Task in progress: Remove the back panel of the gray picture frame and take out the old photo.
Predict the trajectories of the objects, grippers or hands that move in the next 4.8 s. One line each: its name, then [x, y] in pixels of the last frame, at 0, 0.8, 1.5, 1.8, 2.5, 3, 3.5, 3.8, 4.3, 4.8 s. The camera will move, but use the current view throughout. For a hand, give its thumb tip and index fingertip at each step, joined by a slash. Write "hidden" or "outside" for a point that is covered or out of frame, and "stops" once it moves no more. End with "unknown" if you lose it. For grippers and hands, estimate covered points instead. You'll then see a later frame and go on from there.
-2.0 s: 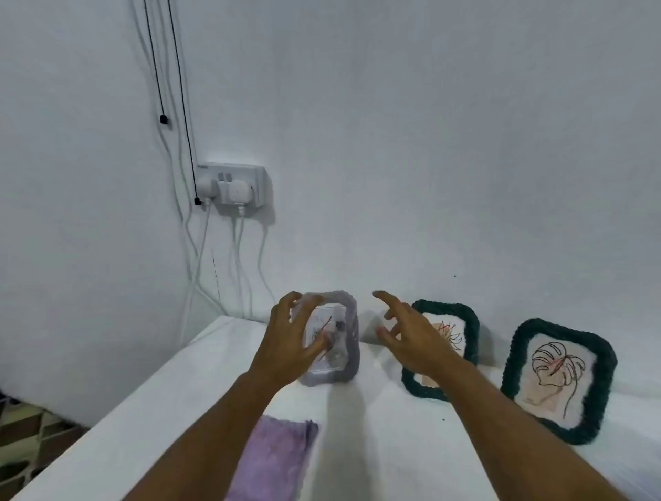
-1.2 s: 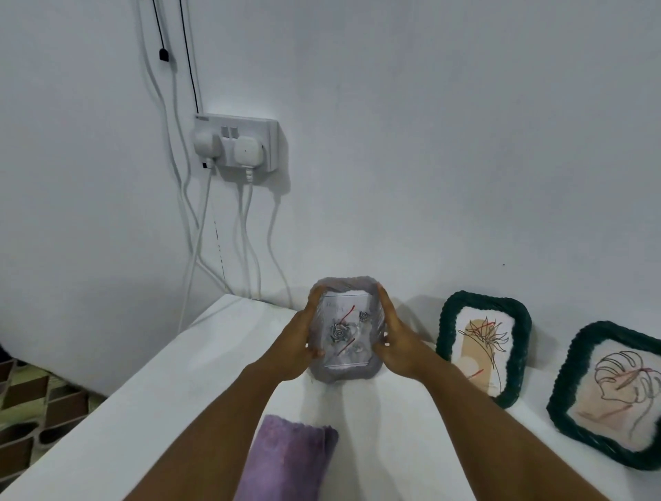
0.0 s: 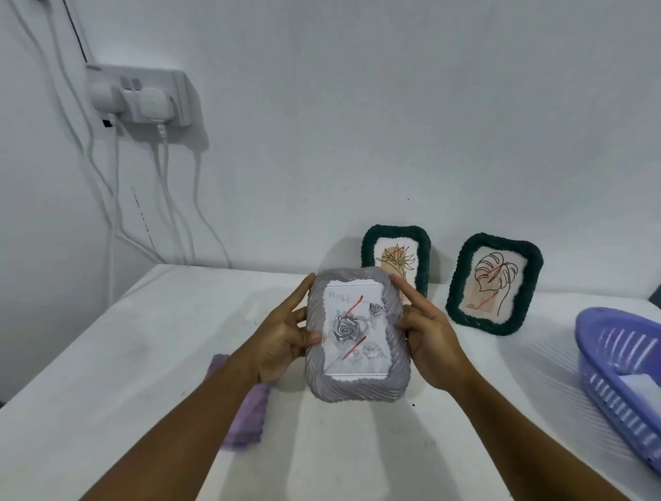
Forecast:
gray picture frame: [357, 335] [369, 373] [427, 386] [403, 413] [399, 422] stops
brown cardboard back panel: hidden hidden [421, 387] [400, 416] [395, 426] stops
rose sketch photo: [356, 330] [373, 368] hidden hidden hidden hidden hidden hidden hidden hidden
left hand: [321, 344]/[319, 281] [361, 342]/[372, 322] [383, 366]/[384, 344] [378, 402]/[374, 366] [371, 399]/[362, 372] [370, 399]/[360, 369] [371, 400]/[361, 360] [371, 403]/[360, 356] [371, 436]/[367, 396] [379, 500]/[367, 466]
right hand: [396, 321]/[388, 278] [389, 316]/[387, 305] [451, 334]/[452, 327] [441, 378]/[436, 368] [415, 390]/[414, 366] [416, 390]/[407, 366] [415, 390]/[408, 360] [415, 391]/[408, 360] [431, 418]/[425, 393] [446, 500]/[442, 468]

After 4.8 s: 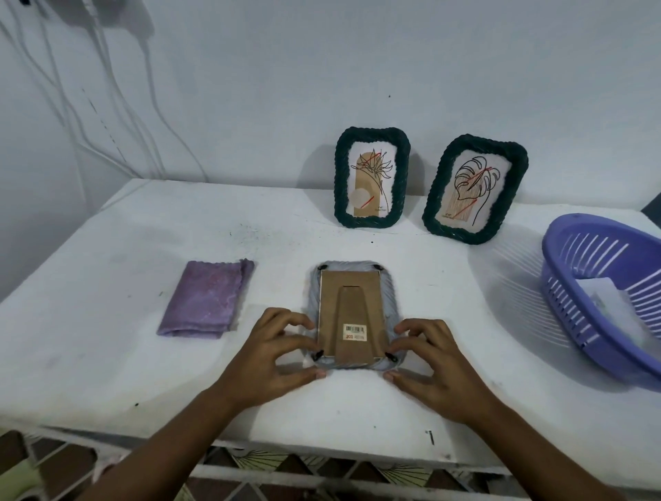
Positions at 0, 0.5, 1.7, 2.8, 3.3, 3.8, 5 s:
brown cardboard back panel: [351, 317] [351, 317] [353, 309] [287, 305] [272, 316] [262, 317] [262, 317]
left hand: [327, 372]/[321, 348] [327, 371]/[328, 354] [379, 313]/[331, 291] [311, 304]/[273, 299] [295, 319]/[259, 318] [337, 301]/[318, 298] [330, 279]/[329, 271]
right hand: [387, 373]/[388, 350] [387, 375]/[380, 353] [394, 313]/[386, 300] [395, 310]/[389, 298] [362, 298]/[386, 295] [359, 300]/[380, 282] [370, 301]/[381, 273]

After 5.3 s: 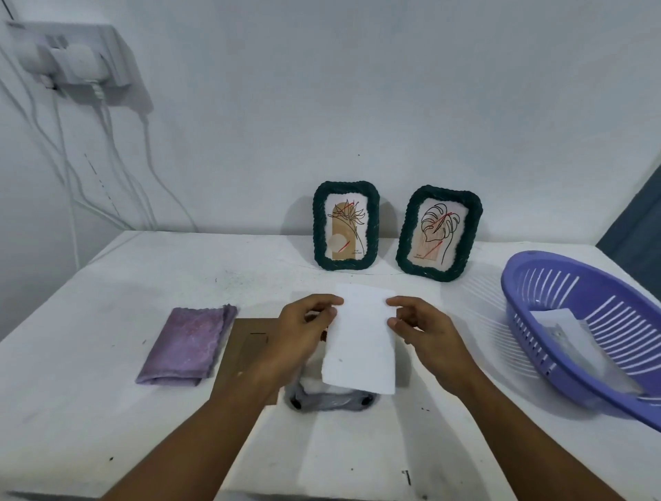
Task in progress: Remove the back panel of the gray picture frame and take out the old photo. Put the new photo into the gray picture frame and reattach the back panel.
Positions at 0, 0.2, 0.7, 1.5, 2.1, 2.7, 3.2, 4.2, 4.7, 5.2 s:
rose sketch photo: [360, 339] [398, 331] [482, 342] [503, 356] stops
gray cat photo: [579, 346] [579, 346] hidden hidden [557, 338] [573, 347] [548, 315] [335, 353] stops
left hand: [334, 311]/[344, 302] [376, 324]/[380, 301] [458, 340]/[458, 314] [487, 342]/[482, 318] [536, 316]/[528, 298] [536, 316]/[525, 298] [531, 282]/[531, 262] [321, 339]/[317, 323] stops
right hand: [389, 320]/[385, 304] [422, 307]/[417, 293] [521, 319]/[523, 302] [525, 313]/[527, 298] [549, 358]/[573, 338] [576, 315]/[586, 319] [557, 286]/[537, 281] [361, 337]/[354, 321] [350, 340]/[345, 324] [348, 339]/[344, 321]

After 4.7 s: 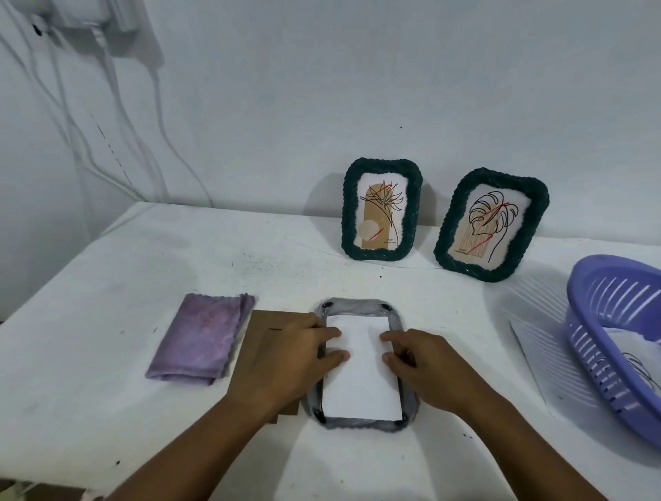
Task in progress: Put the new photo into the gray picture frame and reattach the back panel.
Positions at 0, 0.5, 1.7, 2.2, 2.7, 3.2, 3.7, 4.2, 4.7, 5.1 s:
brown cardboard back panel: [266, 356] [266, 356] [266, 356] [266, 356] [266, 356] [274, 360] [270, 348] [351, 361] [356, 358] [356, 360]
left hand: [350, 348]/[342, 326] [349, 345]/[344, 323] [349, 331]/[336, 310] [349, 332]/[337, 307] [338, 374]/[329, 336] [287, 383]/[253, 365] [282, 372]/[251, 357] [371, 376]/[335, 360] [378, 370]/[341, 360] [381, 373]/[343, 361]
right hand: [382, 348]/[377, 328] [380, 347]/[375, 324] [383, 330]/[384, 305] [384, 330]/[385, 305] [393, 368]/[390, 337] [402, 352]/[400, 334] [403, 357]/[399, 335] [414, 350]/[401, 336] stops

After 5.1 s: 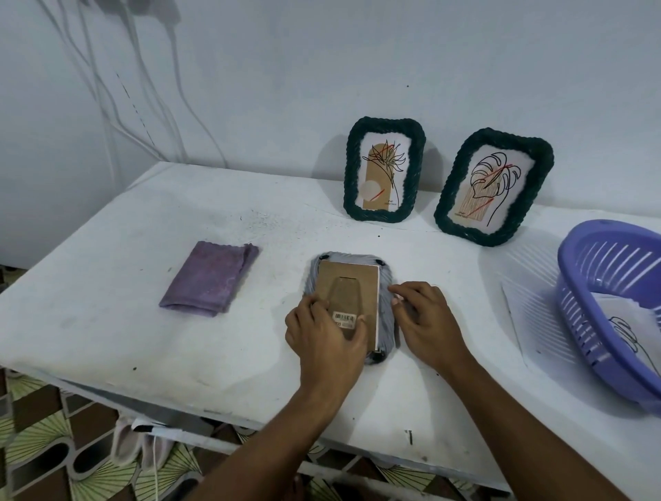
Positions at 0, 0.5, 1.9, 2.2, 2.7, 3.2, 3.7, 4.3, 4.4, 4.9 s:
left hand: [364, 314]/[331, 304] [366, 315]/[332, 305] [327, 282]/[329, 274] [326, 281]/[329, 273] [322, 272]/[325, 275] [327, 267]/[329, 248] [329, 272]/[331, 253] [328, 270]/[332, 255] [325, 269]/[329, 255] [315, 342]/[326, 327]
right hand: [396, 300]/[390, 285] [396, 301]/[390, 286] [379, 283]/[383, 265] [377, 281]/[381, 262] [376, 281]/[375, 264] [370, 277]/[379, 254] [370, 280]/[375, 258] [370, 280]/[374, 263] [371, 278]/[373, 262] [377, 349]/[369, 326]

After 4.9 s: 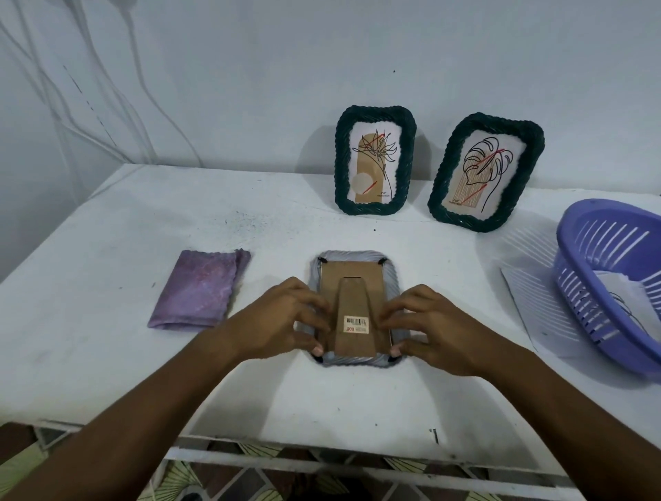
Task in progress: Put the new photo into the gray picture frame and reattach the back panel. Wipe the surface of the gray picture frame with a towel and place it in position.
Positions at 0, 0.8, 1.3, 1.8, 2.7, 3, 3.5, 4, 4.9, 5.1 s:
gray picture frame: [354, 308] [355, 309] [356, 310] [356, 310] [294, 291] [288, 294] [352, 304] [355, 306] [342, 322] [342, 322]
brown cardboard back panel: [353, 310] [354, 312] [355, 311] [356, 310] [295, 300] hidden hidden hidden hidden hidden
gray cat photo: hidden hidden hidden hidden hidden [290, 286] [353, 298] [354, 301] [341, 323] [341, 323]
folded purple towel: [199, 289] [199, 289] [199, 289] [199, 289] [199, 289] [199, 289] [199, 289] [191, 289] [289, 264] [324, 265]
left hand: [327, 350]/[335, 332] [327, 359]/[325, 342] [328, 350]/[326, 340] [352, 294]/[351, 280] [292, 232]/[289, 210] [272, 250]/[282, 229] [313, 276]/[321, 264] [247, 288]/[238, 273] [280, 233]/[280, 243] [325, 228]/[329, 237]
right hand: [390, 349]/[378, 326] [385, 357]/[383, 339] [385, 352]/[384, 339] [396, 294]/[398, 289] [325, 252]/[309, 234] [342, 275]/[337, 256] [390, 296]/[389, 271] [387, 297]/[389, 272] [332, 257]/[327, 247] [350, 246]/[330, 243]

